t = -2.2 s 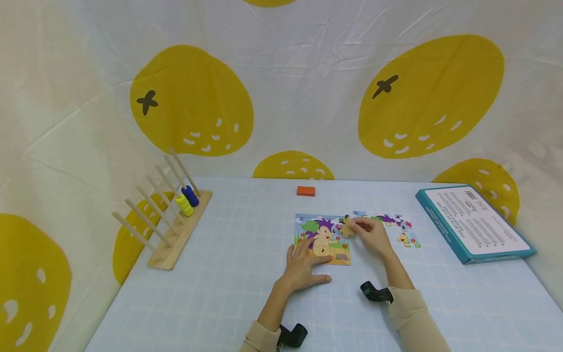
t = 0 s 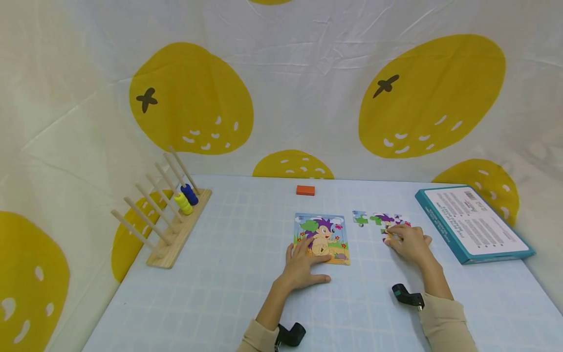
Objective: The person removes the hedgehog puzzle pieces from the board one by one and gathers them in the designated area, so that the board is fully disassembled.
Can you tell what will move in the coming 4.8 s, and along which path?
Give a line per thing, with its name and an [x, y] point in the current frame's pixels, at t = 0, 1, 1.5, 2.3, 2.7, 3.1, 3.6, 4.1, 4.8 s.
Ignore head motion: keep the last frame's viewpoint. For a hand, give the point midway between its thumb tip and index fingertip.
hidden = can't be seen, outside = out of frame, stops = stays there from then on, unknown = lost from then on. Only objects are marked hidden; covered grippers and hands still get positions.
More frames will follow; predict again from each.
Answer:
puzzle piece with purple spines and flower: [302, 236] [302, 236] [302, 236] [302, 236] [304, 237] [305, 237] [307, 234] [344, 231] [364, 234]
right hand: [389, 237] [369, 229] [330, 230] [309, 237] [310, 238] [311, 235] [317, 229] [350, 226] [370, 231]

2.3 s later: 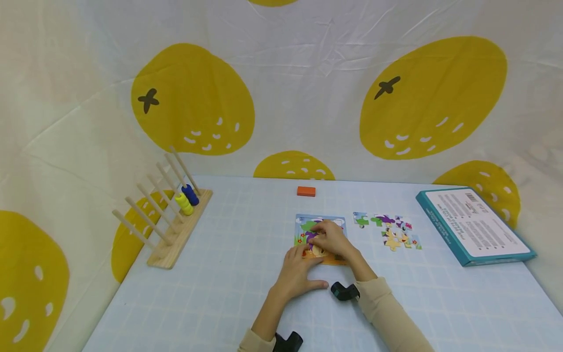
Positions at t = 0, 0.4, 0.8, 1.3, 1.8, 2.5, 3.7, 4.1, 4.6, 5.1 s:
puzzle piece with purple spines and flower: [304, 239] [304, 238] [306, 237] [308, 235] [344, 232] [365, 235] stops
right hand: [310, 238] [311, 239] [312, 236] [317, 230] [351, 228] [371, 233] [365, 240] [365, 239] [365, 236] [346, 238]

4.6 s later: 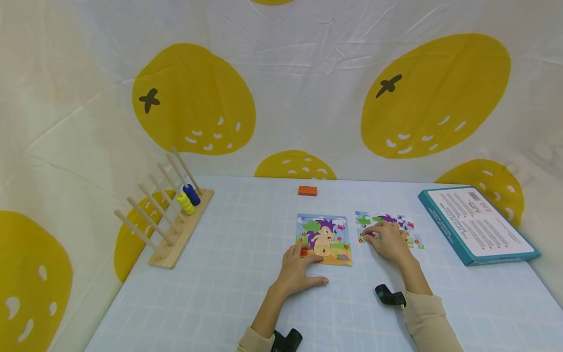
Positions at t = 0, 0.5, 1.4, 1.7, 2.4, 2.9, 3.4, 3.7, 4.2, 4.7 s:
corner puzzle piece with grass and rock: [341, 255] [341, 255] [341, 255] [339, 253] [344, 247] [389, 253] [424, 262] stops
left hand: [326, 272] [326, 272] [326, 263] stops
right hand: [367, 236] [348, 238] [335, 251] [335, 252] [345, 244] [391, 247] [427, 260] [424, 263] stops

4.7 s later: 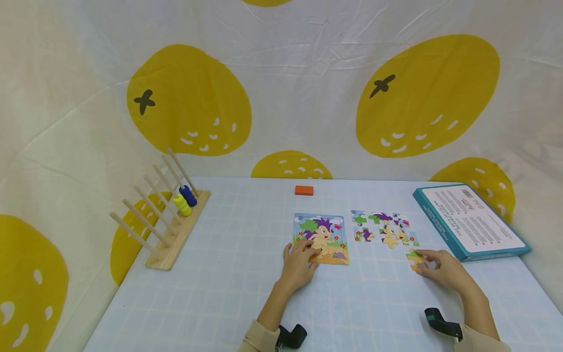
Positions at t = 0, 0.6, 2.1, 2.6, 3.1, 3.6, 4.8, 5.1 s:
puzzle piece with hedgehog belly and feet: [321, 255] [321, 255] [321, 255] [321, 255] [318, 254] [319, 253] [358, 243] [383, 247]
right hand: [419, 263] [419, 263] [350, 240] [322, 246] [321, 253] [321, 254] [363, 240] [387, 244]

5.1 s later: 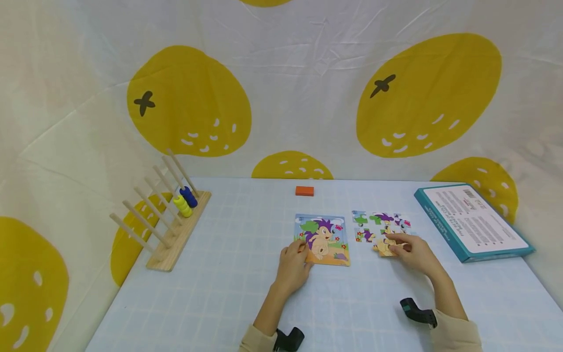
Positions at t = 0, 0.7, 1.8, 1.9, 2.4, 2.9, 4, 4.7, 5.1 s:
puzzle piece with hedgehog belly and feet: [384, 247] [390, 260] [391, 255] stops
corner puzzle piece with red apples: [302, 250] [302, 250] [302, 250] [302, 250] [302, 250] [302, 250] [302, 253] [304, 251] [333, 247]
right hand: [389, 245] [392, 262] [395, 261] [395, 261] [391, 257] [338, 242] [305, 253] [308, 247] [335, 241]

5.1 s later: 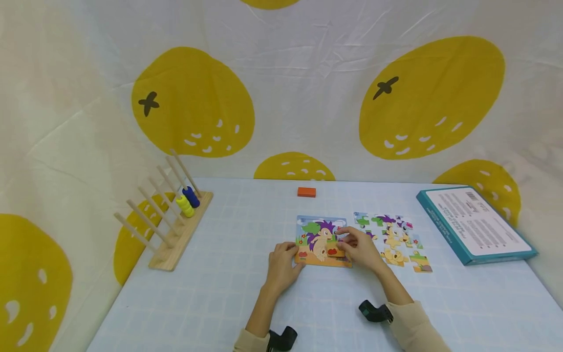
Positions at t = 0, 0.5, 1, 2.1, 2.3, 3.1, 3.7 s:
corner puzzle piece with red apples: [335, 248] [374, 257] [373, 260] [370, 258] stops
right hand: [337, 242] [372, 250] [370, 265] [369, 259] stops

